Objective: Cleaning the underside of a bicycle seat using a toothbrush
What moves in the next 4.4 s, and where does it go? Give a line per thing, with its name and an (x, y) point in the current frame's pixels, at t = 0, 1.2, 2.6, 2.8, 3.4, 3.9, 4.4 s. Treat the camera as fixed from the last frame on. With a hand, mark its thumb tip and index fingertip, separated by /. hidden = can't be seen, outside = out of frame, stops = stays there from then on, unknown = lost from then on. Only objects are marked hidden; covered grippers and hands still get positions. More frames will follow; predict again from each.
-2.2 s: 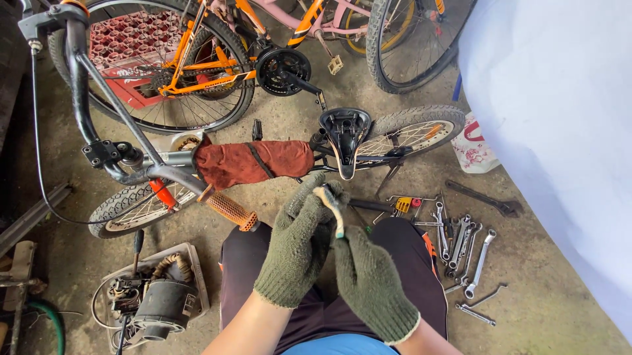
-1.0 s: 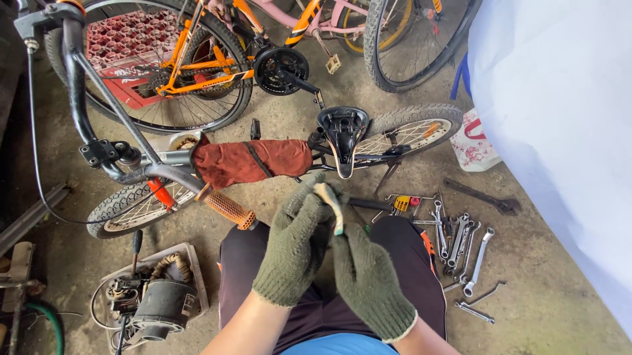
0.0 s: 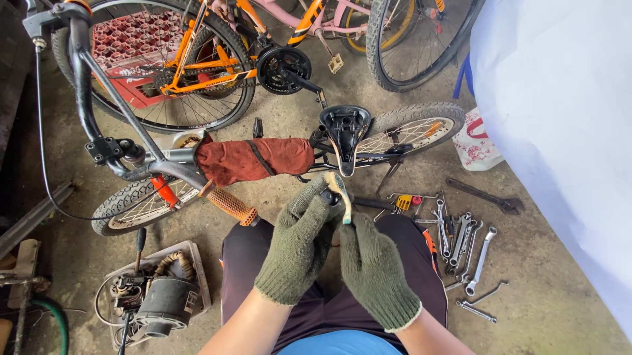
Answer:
worn white and green toothbrush: (346, 199) (340, 202) (334, 217) (334, 209) (338, 204) (331, 220) (337, 205)
small black metal seat clamp part: (330, 197) (326, 201) (318, 202) (321, 200) (324, 201) (313, 201) (323, 201)
left hand: (323, 203)/(335, 179) (317, 209)/(325, 186) (312, 206)/(321, 179) (319, 208)/(331, 188) (319, 208)/(330, 184) (305, 207)/(312, 180) (316, 211)/(325, 186)
right hand: (342, 236)/(343, 225) (335, 240)/(333, 231) (332, 256)/(330, 250) (332, 250)/(330, 243) (335, 245)/(337, 238) (332, 259)/(330, 251) (335, 242)/(334, 236)

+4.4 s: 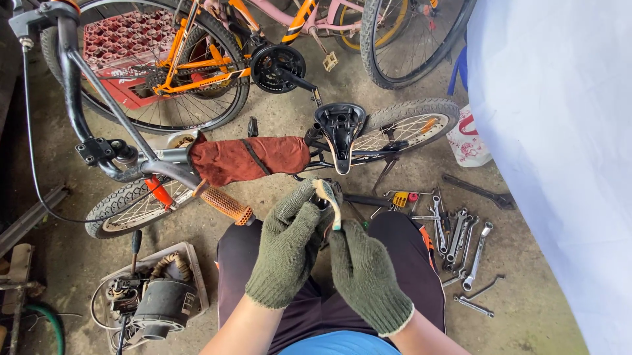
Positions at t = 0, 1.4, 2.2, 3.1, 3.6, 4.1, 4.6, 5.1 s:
worn white and green toothbrush: (335, 205) (325, 215) (364, 183) (375, 186) (371, 193) (339, 203) (331, 211) (338, 201)
small black metal seat clamp part: (321, 201) (307, 193) (333, 204) (330, 201) (334, 203) (319, 195) stops
left hand: (313, 211)/(323, 186) (303, 206)/(303, 173) (325, 217)/(332, 192) (329, 219)/(331, 193) (326, 215)/(336, 198) (310, 204)/(328, 191) (308, 208)/(317, 203) (315, 213)/(322, 200)
right hand: (332, 242)/(331, 235) (327, 259)/(325, 246) (337, 221)/(341, 218) (339, 220)/(342, 199) (339, 221)/(345, 200) (336, 235)/(337, 226) (328, 247)/(330, 242) (336, 240)/(330, 221)

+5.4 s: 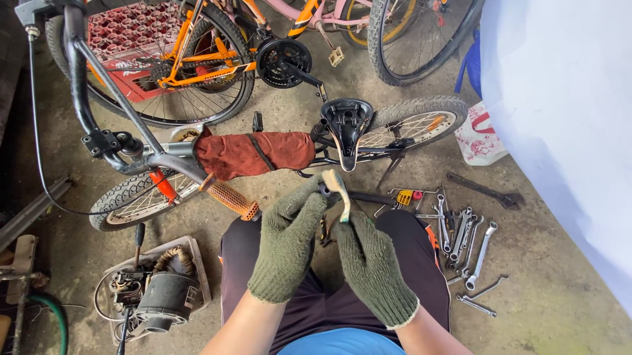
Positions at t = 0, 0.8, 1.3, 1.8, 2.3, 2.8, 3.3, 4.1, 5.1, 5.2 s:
worn white and green toothbrush: (345, 196) (353, 199) (358, 209) (354, 216) (355, 210) (345, 213) (346, 200) (345, 208) (349, 203) (351, 194)
small black metal seat clamp part: (325, 190) (340, 193) (347, 200) (337, 204) (336, 205) (327, 193) (334, 197) (326, 189) (327, 184) (335, 191)
left hand: (318, 206)/(327, 179) (334, 203)/(347, 184) (341, 209)/(353, 188) (336, 225)/(339, 190) (338, 219)/(343, 194) (326, 202)/(332, 184) (333, 204)/(345, 188) (322, 197)/(333, 181) (321, 196)/(332, 177) (331, 204)/(341, 179)
right hand: (339, 235)/(338, 224) (347, 234)/(345, 210) (359, 253)/(353, 233) (358, 258)/(343, 247) (350, 249)/(342, 253) (340, 251)/(339, 244) (344, 233)/(341, 198) (340, 241)/(342, 240) (345, 233)/(346, 228) (347, 228)/(348, 215)

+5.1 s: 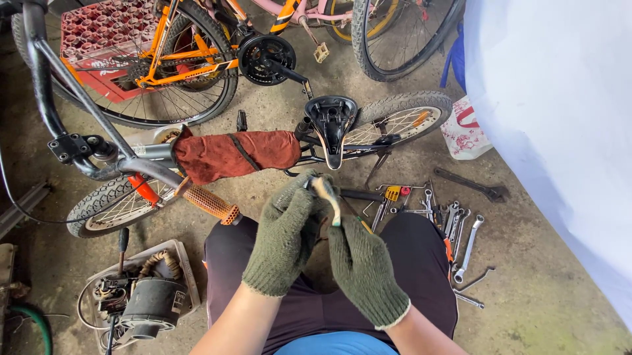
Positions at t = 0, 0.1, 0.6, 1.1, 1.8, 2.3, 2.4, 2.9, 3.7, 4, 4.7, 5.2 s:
worn white and green toothbrush: (335, 203) (337, 194) (334, 210) (337, 196) (333, 198) (336, 202) (338, 195) (333, 204) (341, 198) (342, 198) (350, 203) (353, 199)
small black metal seat clamp part: (311, 185) (320, 192) (312, 189) (318, 189) (318, 191) (322, 196) (324, 192) (323, 199) (332, 198) (332, 199) (337, 199) (344, 191)
left hand: (305, 198)/(316, 177) (316, 206)/(326, 179) (310, 204)/(320, 181) (314, 202)/(324, 186) (315, 200)/(326, 197) (314, 205)/(326, 201) (317, 203)/(326, 190) (319, 206)/(328, 203) (328, 210)/(333, 197) (328, 209)/(331, 196) (329, 208)/(335, 199) (341, 194)/(345, 184)
right hand: (332, 234)/(333, 229) (334, 229)/(334, 216) (329, 242)/(329, 238) (329, 232)/(330, 227) (326, 232)/(322, 214) (328, 236)/(330, 235) (328, 233)/(329, 227) (325, 239)/(327, 235) (334, 232)/(332, 212) (334, 232)/(332, 225) (339, 240)/(341, 225) (339, 229)/(341, 216)

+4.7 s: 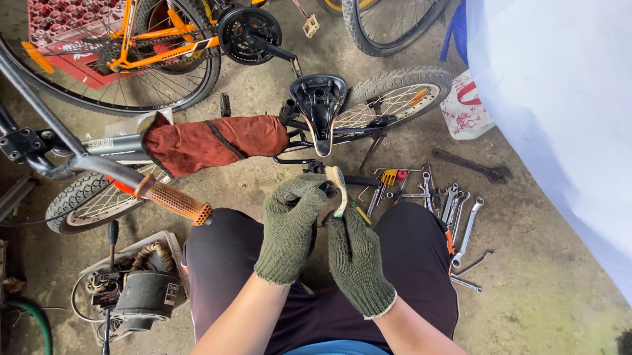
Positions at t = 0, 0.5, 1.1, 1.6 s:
worn white and green toothbrush: (343, 191) (345, 187) (335, 173) (338, 165)
small black metal seat clamp part: (328, 188) (336, 179) (323, 168) (324, 165)
left hand: (319, 198)/(326, 188) (333, 182)/(337, 172) (313, 151)/(313, 153) (307, 156)/(313, 159)
right hand: (332, 231)/(333, 215) (332, 219)/(334, 206) (327, 199)/(328, 188) (328, 195)/(328, 188)

